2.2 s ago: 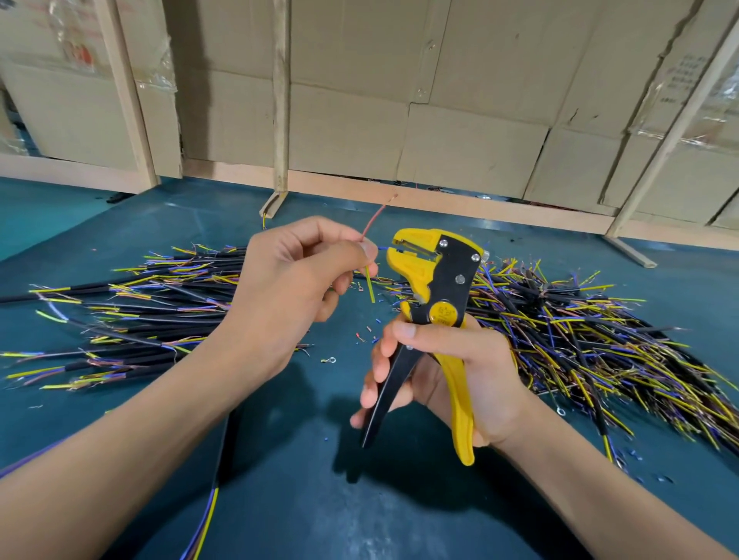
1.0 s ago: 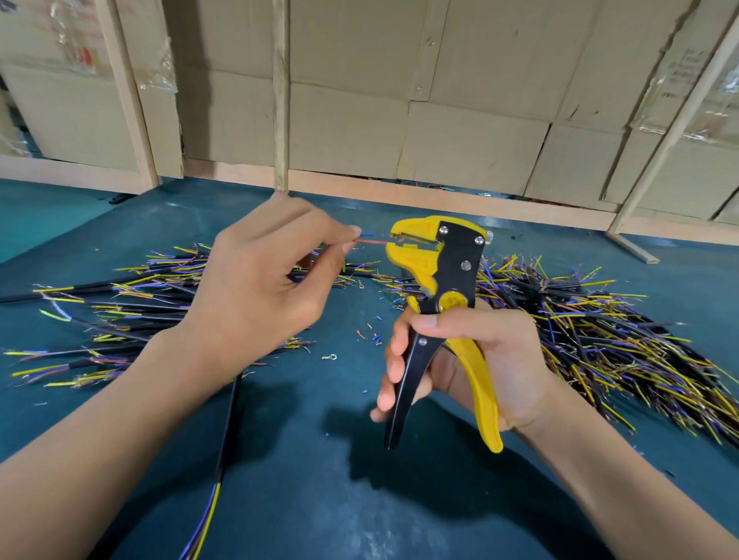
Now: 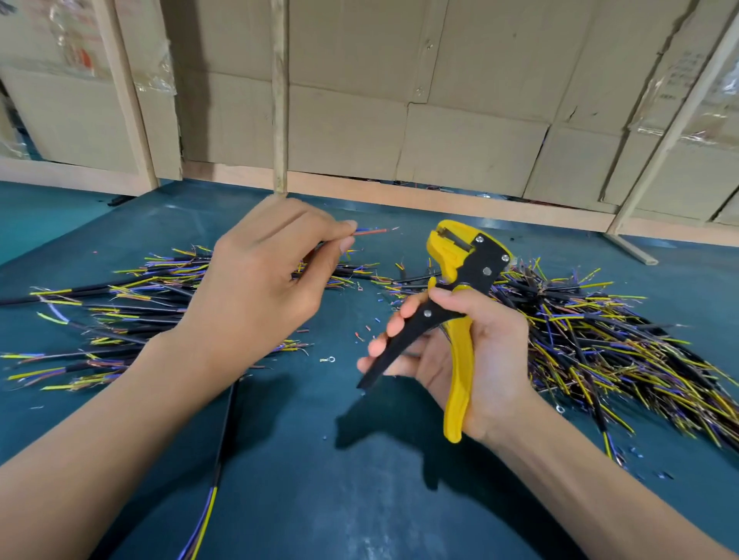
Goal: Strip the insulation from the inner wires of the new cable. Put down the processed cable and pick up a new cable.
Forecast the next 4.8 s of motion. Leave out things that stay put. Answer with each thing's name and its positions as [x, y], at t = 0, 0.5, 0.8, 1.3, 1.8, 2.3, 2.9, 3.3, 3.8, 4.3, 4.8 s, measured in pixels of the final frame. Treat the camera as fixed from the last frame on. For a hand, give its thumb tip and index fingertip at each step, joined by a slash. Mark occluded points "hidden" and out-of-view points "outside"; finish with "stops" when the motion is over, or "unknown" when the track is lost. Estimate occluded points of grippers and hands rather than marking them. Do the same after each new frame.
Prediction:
yellow and black wire stripper: [457, 300] [433, 320] [446, 315] [464, 305] [480, 290] [458, 304] [428, 324] [427, 332] [436, 333] [425, 324] [419, 319]
black three-core cable: hidden hidden hidden [316, 278] [338, 279] [317, 255] [309, 250] [310, 260] [312, 259] [311, 255] [292, 243]
left hand: [333, 235]/[340, 228] [381, 242]/[383, 214] [296, 301]/[294, 298] [310, 268]/[319, 269] [372, 266]/[369, 216] [358, 242]/[329, 196] [349, 229]/[315, 190] [355, 243]/[327, 207] [357, 241]/[325, 209] [346, 244]/[338, 239] [320, 215]/[299, 202]
right hand: [418, 296]/[396, 319] [399, 319]/[381, 334] [413, 310]/[393, 324] [419, 305]/[405, 313] [405, 299]/[412, 282] [393, 300]/[393, 312] [372, 338]/[366, 357] [370, 351]/[377, 370] [386, 360]/[390, 377] [384, 312]/[374, 349] [371, 328]/[371, 359]

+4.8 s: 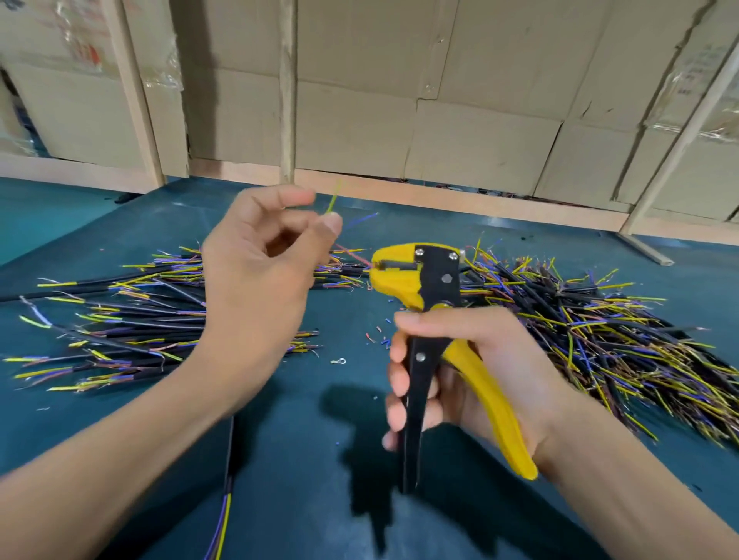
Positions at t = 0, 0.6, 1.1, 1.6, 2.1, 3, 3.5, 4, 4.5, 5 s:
yellow and black wire stripper: [436, 321] [422, 334] [440, 329] [438, 333] [467, 303] [487, 303] [468, 305] [444, 331] [469, 309] [473, 307]
black three-core cable: [303, 240] [300, 222] [319, 243] [323, 245] [291, 247] hidden hidden hidden hidden hidden
black three-core cable: hidden hidden hidden hidden hidden [338, 285] [339, 277] [303, 248] [333, 287] [332, 284]
left hand: [331, 212]/[311, 198] [320, 192]/[288, 189] [368, 236]/[352, 186] [368, 250]/[367, 198] [363, 199]/[331, 153] [393, 296]/[383, 301] [382, 277]/[378, 286] [347, 226]/[341, 217] [394, 281]/[385, 269] [383, 289]/[382, 278]
right hand: [386, 330]/[386, 363] [373, 344]/[372, 365] [383, 338]/[369, 358] [384, 341]/[366, 363] [421, 306]/[422, 320] [422, 299]/[424, 306] [417, 300]/[423, 315] [380, 341]/[373, 359] [408, 291]/[393, 306] [411, 295]/[413, 314]

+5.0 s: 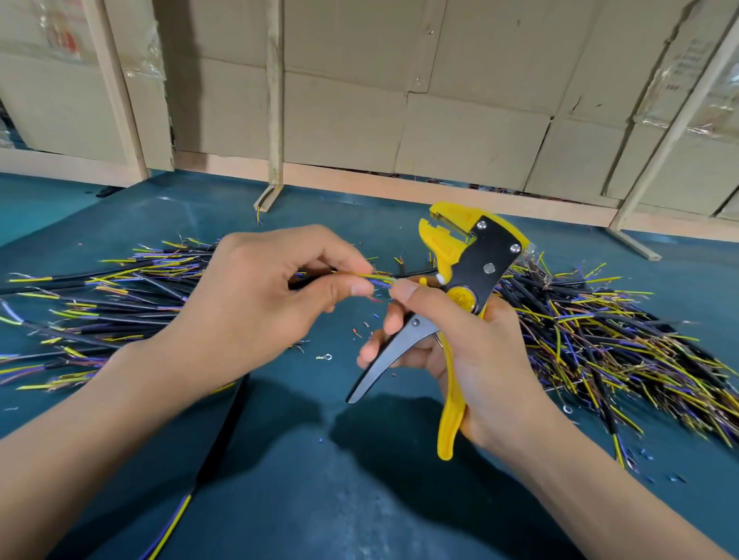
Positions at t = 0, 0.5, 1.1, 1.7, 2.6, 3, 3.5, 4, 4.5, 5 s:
yellow and black wire stripper: [458, 300] [429, 325] [436, 323] [454, 306] [398, 315] [458, 290] [482, 288] [474, 291] [458, 297] [437, 310]
black three-core cable: [314, 277] [292, 258] [301, 255] [296, 290] hidden hidden hidden hidden hidden hidden
black three-core cable: hidden hidden hidden hidden [287, 263] [279, 253] [339, 311] [321, 303] [318, 307] [292, 244]
left hand: [366, 282]/[366, 272] [346, 252]/[342, 252] [346, 236]/[338, 238] [302, 203]/[332, 200] [293, 260]/[291, 260] [301, 210]/[315, 187] [379, 279]/[379, 306] [369, 257]/[379, 269] [363, 247]/[377, 265] [315, 231]/[315, 238]
right hand: [396, 289]/[398, 308] [362, 334]/[367, 355] [370, 339]/[395, 360] [407, 286]/[401, 305] [347, 328]/[359, 332] [403, 304]/[398, 310] [421, 277]/[422, 260] [406, 284]/[418, 263] [391, 298]/[403, 273] [420, 295]/[390, 303]

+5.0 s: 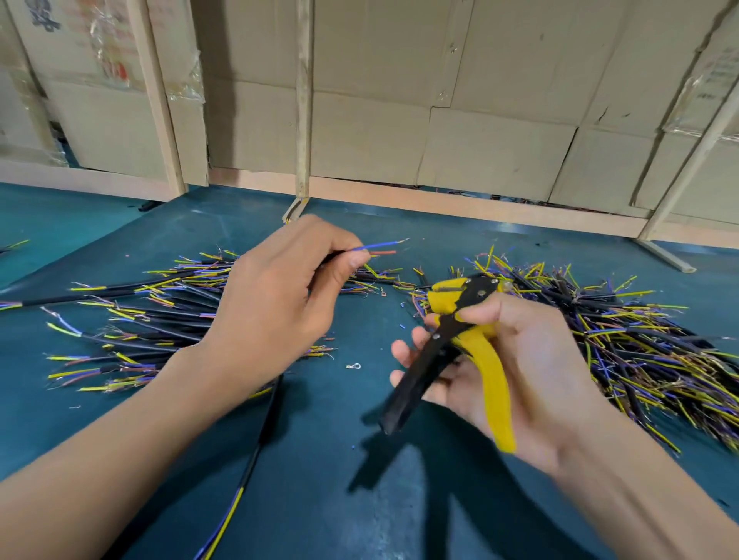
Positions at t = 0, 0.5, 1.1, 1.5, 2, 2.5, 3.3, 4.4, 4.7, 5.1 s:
yellow and black wire stripper: [466, 323] [416, 323] [438, 335] [441, 332] [443, 332] [441, 331] [440, 335] [443, 320] [449, 320] [489, 293]
black three-core cable: [328, 259] [303, 246] [320, 262] [325, 261] [329, 265] [332, 266] [347, 263] hidden hidden hidden
black three-core cable: hidden hidden hidden hidden hidden hidden hidden hidden [301, 316] [376, 299]
left hand: [350, 247]/[349, 253] [326, 229]/[321, 236] [347, 251]/[348, 256] [352, 253]/[351, 256] [356, 257]/[358, 261] [357, 260]/[359, 261] [345, 253]/[357, 248] [320, 344]/[289, 314] [327, 318]/[313, 322] [391, 299]/[374, 293]
right hand: [450, 308]/[420, 316] [377, 347]/[362, 339] [385, 371]/[381, 388] [387, 373]/[392, 391] [391, 376]/[391, 391] [400, 377]/[399, 392] [386, 380]/[384, 389] [385, 340]/[381, 360] [396, 332]/[389, 354] [418, 320]/[404, 305]

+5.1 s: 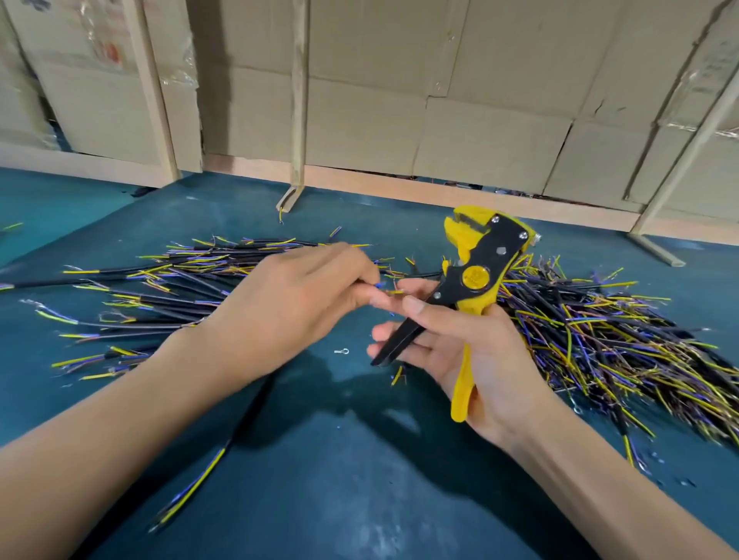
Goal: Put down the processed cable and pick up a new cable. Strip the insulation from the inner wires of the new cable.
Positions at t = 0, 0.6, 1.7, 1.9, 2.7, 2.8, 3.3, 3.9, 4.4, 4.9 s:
yellow and black wire stripper: [473, 279] [480, 286] [467, 285] [467, 284] [488, 279] [484, 278] [461, 291] [432, 310] [433, 312] [443, 306]
black three-core cable: [364, 284] [341, 282] [337, 272] [336, 293] [346, 292] [344, 292] [319, 281] [308, 263] [320, 277] [331, 260]
left hand: [377, 284]/[362, 279] [336, 282]/[342, 269] [365, 261]/[376, 272] [360, 256]/[375, 268] [363, 276]/[375, 298] [364, 270]/[373, 296] [351, 242]/[351, 266] [335, 220]/[334, 242] [353, 231]/[350, 267] [353, 243]/[358, 259]
right hand: [404, 305]/[392, 291] [411, 305]/[418, 298] [397, 313]/[402, 289] [403, 306]/[406, 291] [414, 292]/[425, 271] [412, 295]/[424, 272] [400, 308]/[383, 310] [380, 338]/[351, 338] [377, 339]/[364, 348] [398, 345]/[399, 364]

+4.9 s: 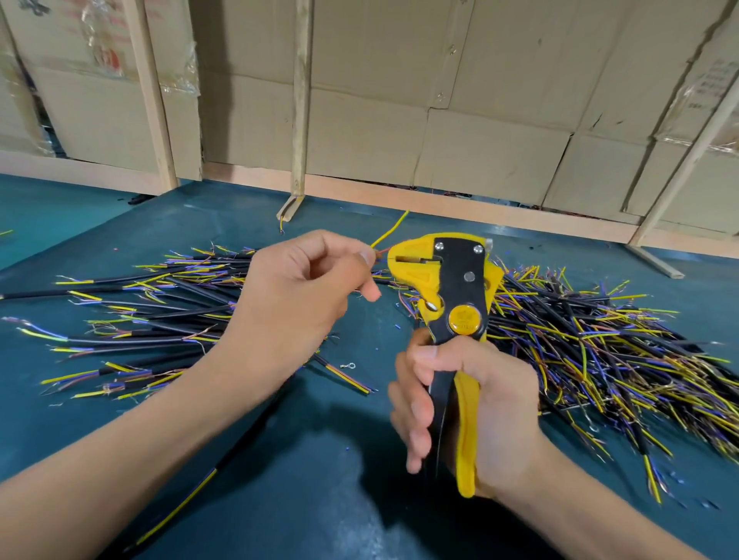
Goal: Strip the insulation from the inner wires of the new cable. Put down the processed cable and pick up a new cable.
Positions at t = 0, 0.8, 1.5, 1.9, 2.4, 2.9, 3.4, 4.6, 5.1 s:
yellow and black wire stripper: [461, 321] [450, 318] [446, 323] [448, 325] [464, 318] [426, 334] [483, 310] [486, 298] [490, 300]
black three-core cable: [341, 271] [324, 249] [323, 249] [330, 252] [341, 262] [511, 235] hidden hidden hidden
black three-core cable: [319, 359] [319, 359] [319, 359] [319, 359] [319, 359] [319, 359] [312, 336] [361, 293] [351, 286]
left hand: [363, 254]/[370, 271] [343, 244]/[349, 245] [335, 244]/[339, 243] [342, 251]/[346, 246] [354, 259]/[360, 256] [523, 232]/[555, 191] [333, 355]/[340, 366] [389, 293]/[401, 295] [386, 281]/[389, 279]
right hand: [415, 362]/[415, 382] [405, 345]/[380, 356] [400, 368]/[377, 362] [402, 368]/[382, 368] [425, 365]/[428, 386] [376, 337]/[369, 360] [425, 319]/[414, 326] [415, 325]/[427, 309] [416, 324]/[425, 310]

